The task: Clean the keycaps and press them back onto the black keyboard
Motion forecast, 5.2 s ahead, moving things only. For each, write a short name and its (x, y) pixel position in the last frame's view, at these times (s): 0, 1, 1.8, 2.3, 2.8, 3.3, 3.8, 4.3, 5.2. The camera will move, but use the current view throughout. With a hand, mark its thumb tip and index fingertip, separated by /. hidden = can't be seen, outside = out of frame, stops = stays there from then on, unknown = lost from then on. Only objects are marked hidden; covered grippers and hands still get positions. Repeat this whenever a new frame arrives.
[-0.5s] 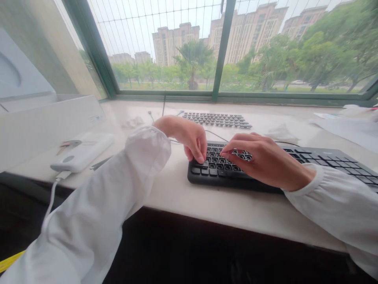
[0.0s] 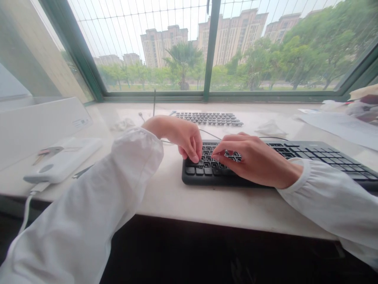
left hand: (195, 162)/(200, 160) (196, 163)/(196, 161) (195, 162)/(194, 160) (191, 165)/(189, 160) (193, 165)/(189, 160) (194, 165)/(188, 160) (194, 164)/(190, 158) (192, 164)/(189, 159) (192, 165)/(188, 161)
right hand: (218, 156)/(214, 160) (216, 160)/(213, 163) (212, 167)/(201, 163) (211, 172)/(199, 167) (209, 173)/(197, 167) (209, 172)/(200, 169) (209, 169)/(203, 170) (208, 169)/(201, 170) (207, 172)/(206, 175)

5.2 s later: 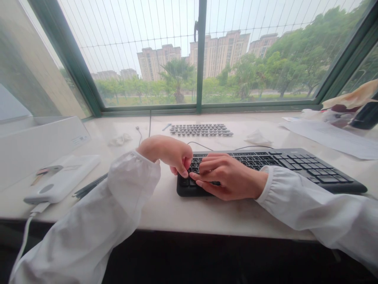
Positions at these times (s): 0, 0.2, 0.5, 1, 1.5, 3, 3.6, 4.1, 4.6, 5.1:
small black keycap: hidden hidden hidden hidden hidden hidden hidden hidden (177, 132) (195, 135)
left hand: (185, 177)/(182, 173) (186, 179)/(182, 173) (186, 178)/(183, 172) (186, 175)/(182, 169) (184, 177)/(181, 168) (166, 133)/(169, 135) (173, 137)/(173, 135) (178, 133)/(176, 132) (180, 133)/(176, 133) (195, 138)/(194, 135)
right hand: (199, 184)/(199, 186) (198, 183)/(200, 187) (199, 182)/(195, 184) (203, 178)/(196, 178) (201, 181)/(194, 179) (228, 150)/(210, 152) (235, 133)/(231, 141) (233, 133)/(229, 140) (233, 134)/(228, 140) (234, 136)/(225, 142)

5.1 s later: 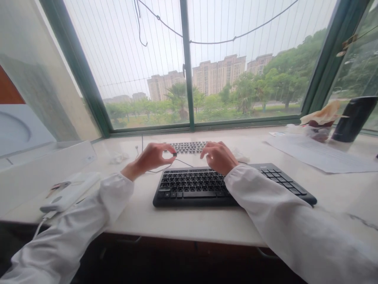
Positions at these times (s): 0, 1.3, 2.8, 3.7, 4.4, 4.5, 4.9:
small black keycap: (175, 155) (176, 188) stops
left hand: (174, 157)/(174, 154) (175, 188)/(178, 187) (174, 192)/(176, 188) (173, 192)/(176, 188) (173, 188)/(176, 186) stops
right hand: (209, 155)/(202, 160) (194, 178)/(188, 187) (191, 181)/(180, 188) (190, 183)/(176, 190) (190, 184)/(174, 193) stops

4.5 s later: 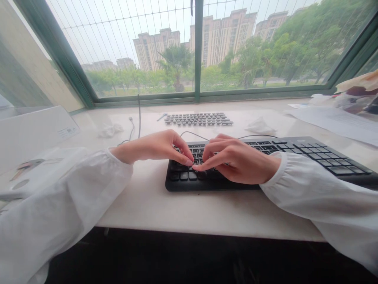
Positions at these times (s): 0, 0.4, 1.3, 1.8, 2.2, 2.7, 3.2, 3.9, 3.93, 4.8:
right hand: (215, 161)/(195, 173) (215, 162)/(195, 175) (209, 161)/(197, 170) (195, 170)/(195, 168) (196, 169)/(198, 173) (194, 166)/(197, 169) stops

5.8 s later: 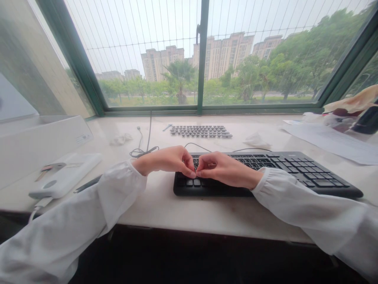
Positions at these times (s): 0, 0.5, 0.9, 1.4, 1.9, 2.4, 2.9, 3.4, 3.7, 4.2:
small black keycap: hidden hidden hidden hidden hidden hidden (181, 133) (185, 130) (200, 134) (209, 160)
left hand: (196, 178)/(189, 175) (197, 177)/(190, 174) (197, 169)/(191, 168) (196, 165)/(190, 163) (172, 139)/(169, 139) (173, 141)/(171, 139) (182, 133)/(181, 132) (186, 131)/(185, 130) (199, 136)/(198, 133) (209, 164)/(206, 161)
right hand: (200, 175)/(202, 176) (198, 174)/(201, 176) (202, 165)/(205, 168) (205, 178)/(198, 178) (202, 182)/(198, 181) (216, 139)/(220, 152) (225, 136)/(226, 147) (225, 136)/(225, 147) (221, 139)/(220, 144) (213, 153)/(216, 155)

